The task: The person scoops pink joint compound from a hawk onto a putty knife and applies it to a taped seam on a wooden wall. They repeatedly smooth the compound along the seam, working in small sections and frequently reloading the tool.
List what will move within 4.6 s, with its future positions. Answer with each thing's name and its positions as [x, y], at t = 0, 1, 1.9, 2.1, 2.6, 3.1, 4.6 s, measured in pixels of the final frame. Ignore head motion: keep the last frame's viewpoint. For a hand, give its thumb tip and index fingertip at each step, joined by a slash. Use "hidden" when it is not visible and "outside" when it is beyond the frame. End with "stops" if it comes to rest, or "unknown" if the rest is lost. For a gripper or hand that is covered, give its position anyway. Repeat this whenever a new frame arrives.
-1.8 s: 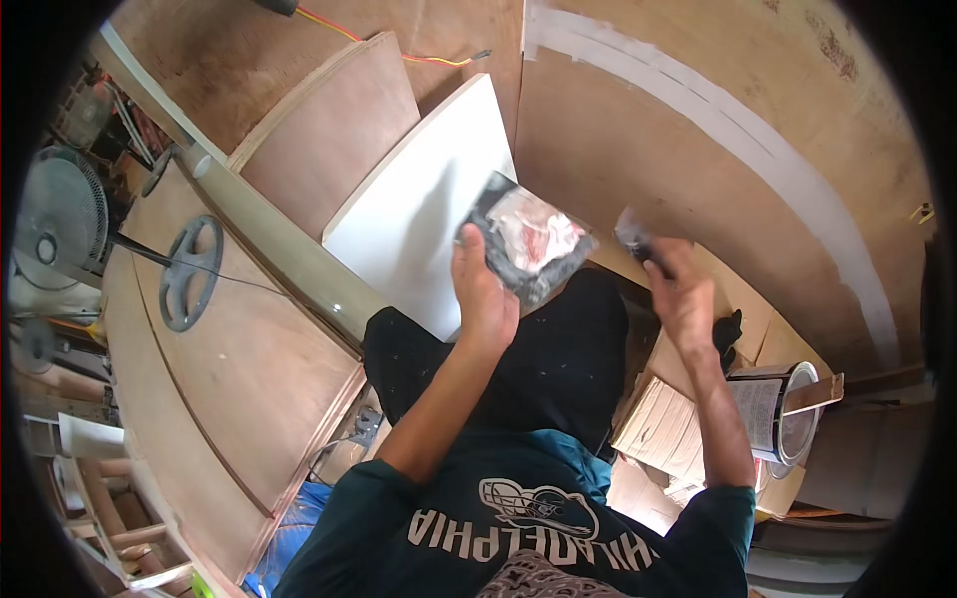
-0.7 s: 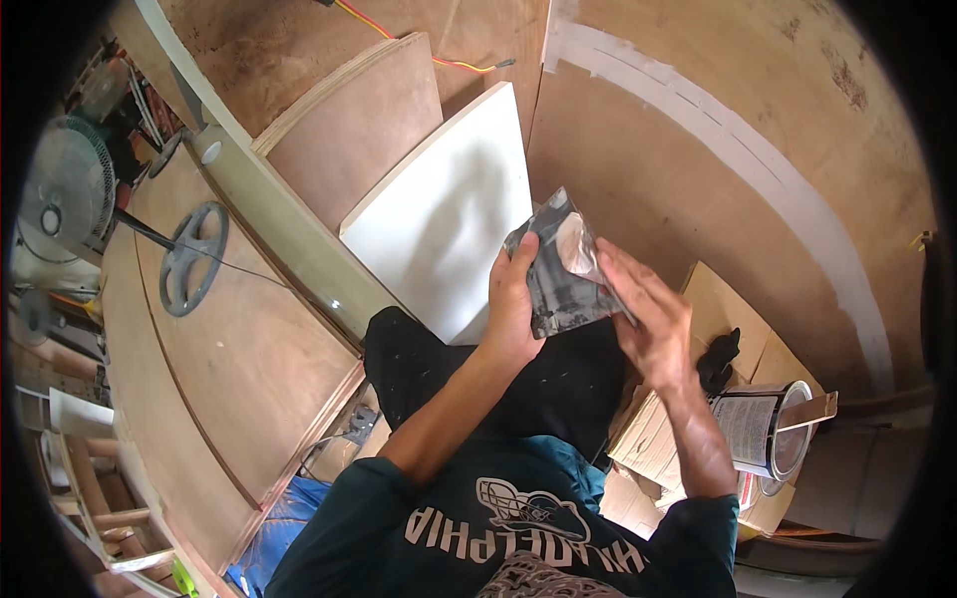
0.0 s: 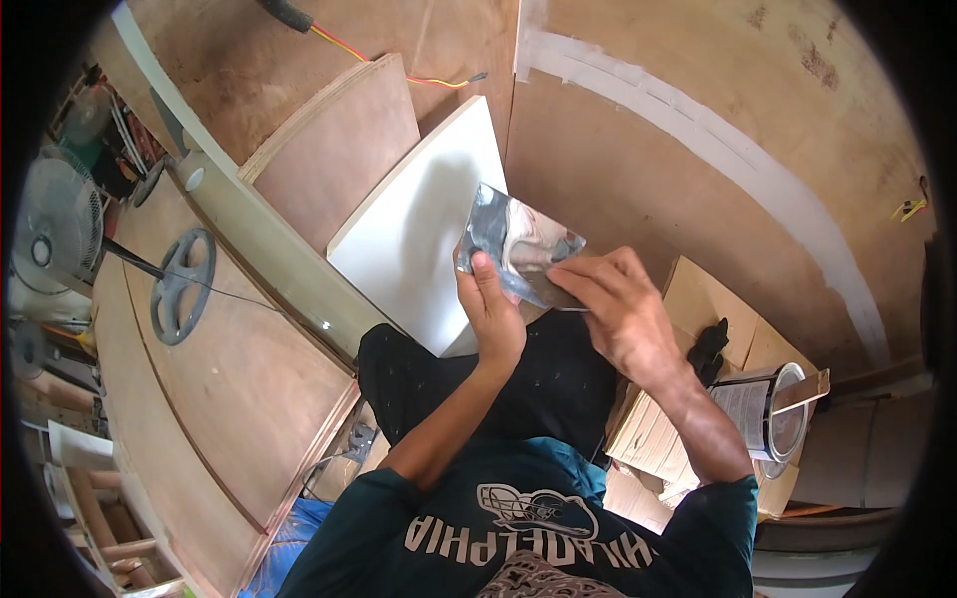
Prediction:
metal hawk plate with pink compound: [520, 248] [520, 255] [526, 267] [527, 274] [527, 262] [536, 251] [533, 276]
flat metal putty scraper: [550, 280] [543, 258] [590, 250] [587, 276] [594, 249] [606, 242] [576, 286]
left hand: [475, 255]/[487, 234] [487, 262]/[497, 243] [471, 250]/[500, 241] [485, 258]/[509, 253] [484, 242]/[504, 235] [490, 225]/[512, 222] [504, 245]/[522, 241]
right hand: [588, 309]/[562, 275] [590, 295]/[572, 260] [605, 266]/[597, 242] [595, 297]/[581, 262] [602, 275]/[608, 242] [627, 250]/[625, 231] [588, 311]/[569, 275]

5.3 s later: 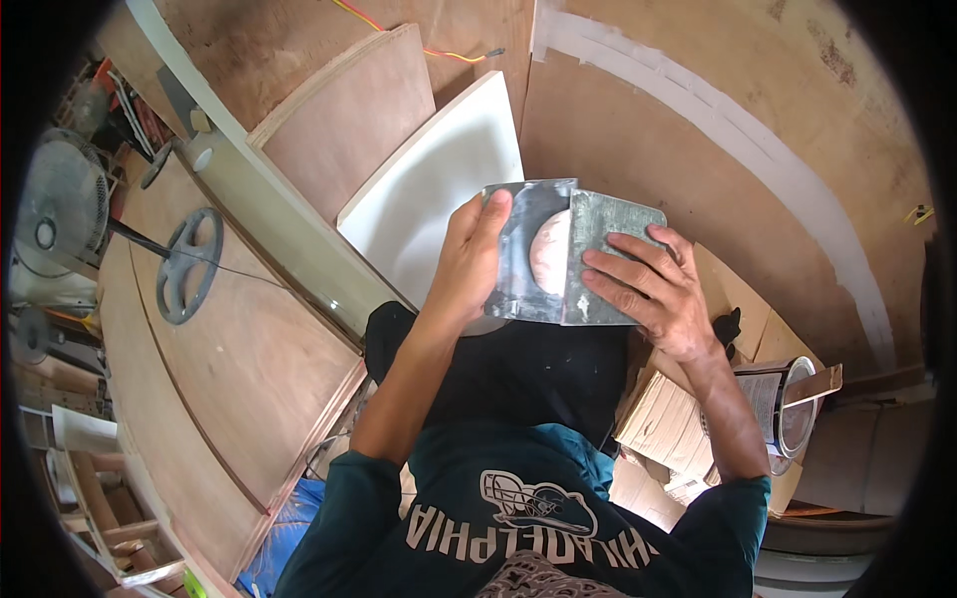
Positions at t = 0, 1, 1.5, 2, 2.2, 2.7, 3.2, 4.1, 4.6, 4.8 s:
metal hawk plate with pink compound: [529, 251] [525, 204] [587, 229] [569, 251] [556, 240] [551, 249] [538, 245] [503, 196] [573, 240] [592, 278]
flat metal putty scraper: [613, 259] [635, 221] [633, 229] [615, 244] [620, 238] [635, 259] [640, 251] [631, 234] [627, 223] [640, 204]
left hand: [505, 193]/[526, 204] [460, 195]/[475, 168] [570, 249]/[578, 203] [538, 219]/[561, 217] [520, 194]/[538, 191] [548, 191]/[559, 196] [511, 193]/[528, 197] [455, 212]/[442, 173] [557, 256]/[572, 219] [577, 275]/[590, 241]
right hand: [623, 308]/[595, 278] [629, 249]/[647, 213] [640, 240]/[660, 199] [635, 296]/[630, 266] [646, 273]/[624, 237] [648, 311]/[617, 281] [660, 291]/[640, 254] [646, 258]/[673, 217] [640, 244]/[666, 201] [662, 224]/[688, 184]

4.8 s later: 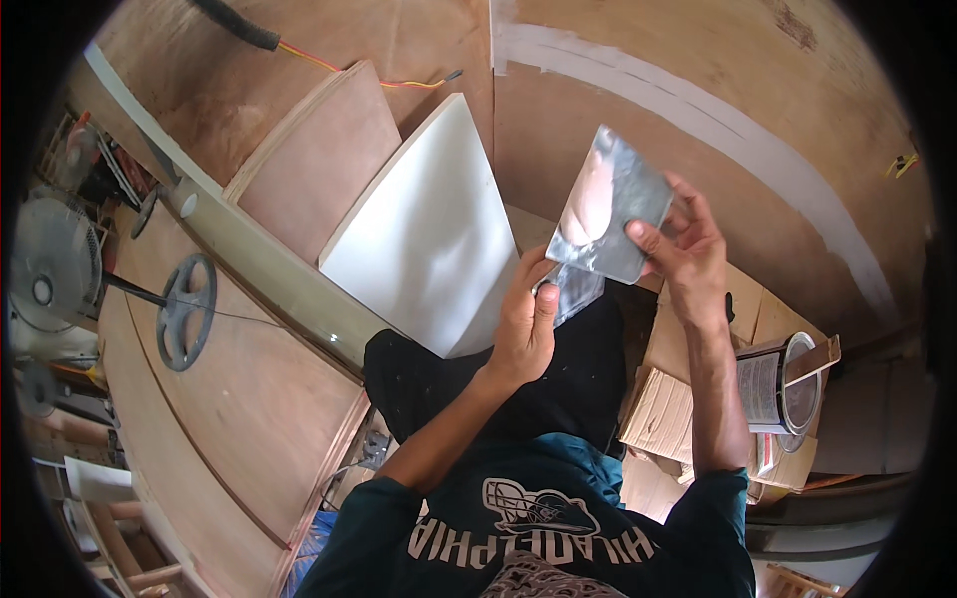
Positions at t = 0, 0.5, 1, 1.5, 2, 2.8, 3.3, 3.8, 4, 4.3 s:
metal hawk plate with pink compound: [570, 289] [538, 263] [517, 265] [534, 249] [474, 191] [532, 257] [519, 269] [434, 273] [433, 266] [434, 249]
flat metal putty scraper: [610, 208] [574, 258] [615, 244] [618, 241] [599, 212] [594, 231] [621, 237] [542, 239] [513, 253] [517, 230]
left hand: [554, 288]/[565, 252] [497, 233]/[519, 222] [494, 211]/[515, 217] [485, 209]/[511, 207] [430, 214]/[448, 183] [486, 235]/[513, 226] [469, 240]/[505, 231] [390, 232]/[429, 227] [394, 215]/[430, 216] [420, 195]/[446, 203]
right hand: [633, 225]/[657, 180] [595, 289]/[562, 252] [631, 285]/[600, 254] [621, 274]/[617, 240] [621, 232]/[639, 190] [617, 269]/[620, 229] [630, 258]/[633, 239] [555, 265]/[540, 237] [546, 279]/[514, 260] [541, 260]/[512, 247]

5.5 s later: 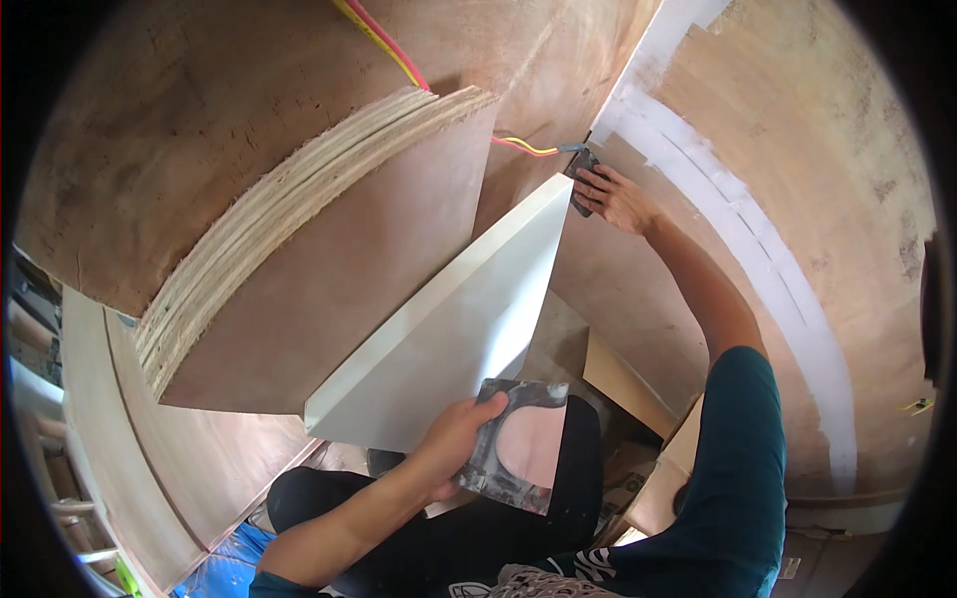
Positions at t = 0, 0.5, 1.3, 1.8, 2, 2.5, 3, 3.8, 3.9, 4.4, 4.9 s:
metal hawk plate with pink compound: [514, 444] [531, 440] [541, 443] [534, 432] [522, 424] [519, 386] [539, 385] [511, 438] [506, 446] [506, 441] [501, 450]
flat metal putty scraper: [583, 181] [586, 179] [601, 158] [604, 155] [600, 162] [660, 274] [610, 375] [564, 238] [563, 223] [561, 211] [573, 198]
left hand: [504, 393]/[518, 407] [520, 389]/[537, 406] [526, 389]/[545, 406] [523, 382]/[540, 399] [507, 374]/[530, 390] [492, 333]/[525, 344] [532, 335]/[549, 349] [487, 389]/[510, 404] [479, 405]/[500, 417] [479, 403]/[501, 419] [476, 412]/[501, 426]
right hand: [599, 207]/[579, 195] [598, 202]/[581, 189] [619, 180]/[596, 169] [617, 179]/[603, 165] [610, 183]/[602, 169] [678, 287]/[674, 273] [625, 397]/[595, 390] [579, 254]/[562, 247] [574, 241]/[560, 233] [567, 228]/[562, 218] [583, 215]/[567, 204]

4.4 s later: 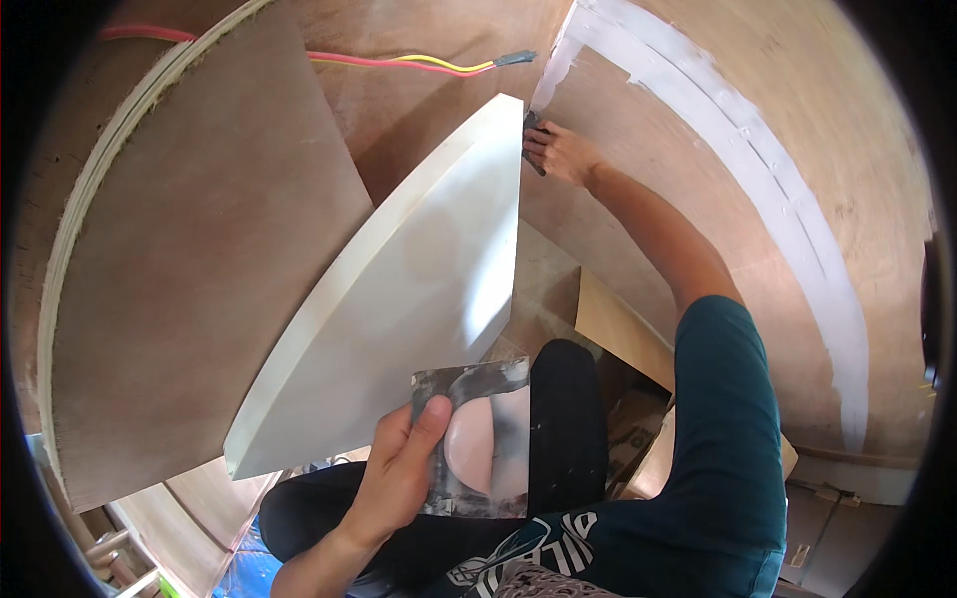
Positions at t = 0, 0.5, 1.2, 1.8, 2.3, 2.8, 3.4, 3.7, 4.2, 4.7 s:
metal hawk plate with pink compound: [473, 440] [468, 451] [457, 465] [431, 476] [467, 439] [532, 357] [580, 296] [572, 273] [540, 251] [511, 289]
flat metal putty scraper: [534, 142] [546, 125] [547, 168] [519, 158] [611, 193] [623, 275] [633, 331] [691, 318] [640, 271] [680, 292]
left hand: [434, 401]/[468, 410] [431, 412]/[467, 419] [421, 425]/[453, 431] [398, 437]/[422, 445] [437, 386]/[469, 398] [501, 306]/[529, 308] [537, 237]/[571, 239] [545, 208]/[564, 222] [481, 191]/[513, 194] [464, 226]/[488, 220]
right hand: [542, 160]/[536, 149] [560, 144]/[540, 133] [566, 187]/[548, 178] [534, 184]/[532, 178] [606, 209]/[598, 194] [619, 296]/[622, 276] [638, 355]/[633, 314] [669, 361]/[676, 328] [640, 282]/[641, 272] [670, 294]/[679, 296]

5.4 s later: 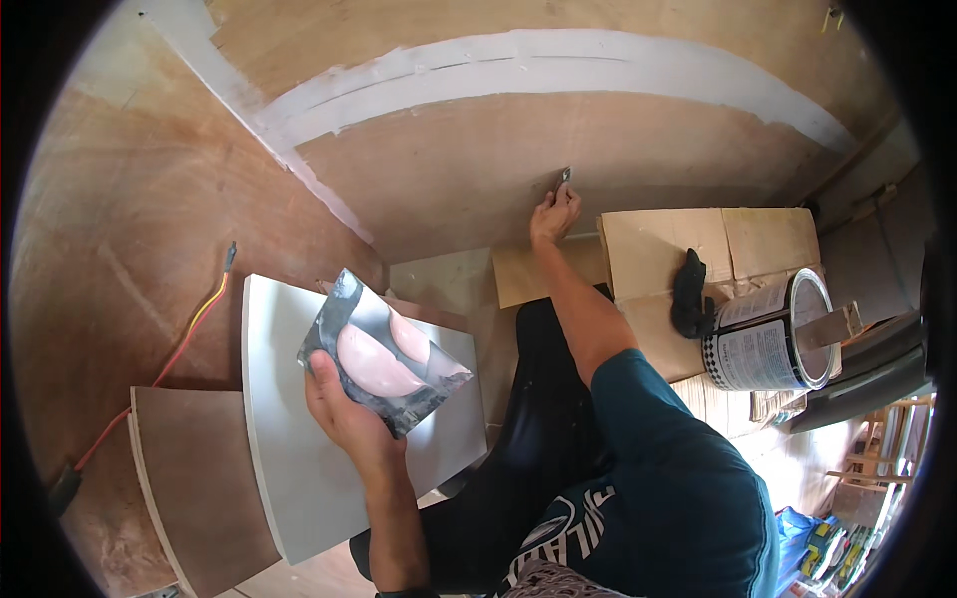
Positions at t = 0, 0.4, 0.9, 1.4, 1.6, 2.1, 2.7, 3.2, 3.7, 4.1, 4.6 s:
metal hawk plate with pink compound: [381, 356] [402, 345] [383, 345] [390, 352] [378, 355] [387, 350] [382, 353] [386, 349] [392, 351] [403, 345] [397, 351]
flat metal putty scraper: [562, 184] [566, 181] [482, 185] [498, 84] [499, 90] [497, 107] [476, 87] [449, 81] [493, 83] [389, 107] [415, 93]
left hand: [312, 355]/[333, 331] [329, 343]/[357, 316] [314, 340]/[344, 313] [322, 343]/[355, 321] [310, 348]/[342, 324] [318, 343]/[350, 320] [313, 345]/[345, 322] [322, 344]/[353, 321] [328, 341]/[360, 319] [335, 334]/[370, 313] [331, 341]/[364, 320]
right hand: [553, 195]/[564, 182] [560, 190]/[567, 180] [489, 188]/[487, 177] [509, 104]/[470, 79] [513, 109]/[477, 84] [510, 128]/[472, 102] [483, 121]/[448, 85] [463, 107]/[421, 81] [493, 117]/[494, 70] [397, 138]/[373, 98] [425, 115]/[382, 100]

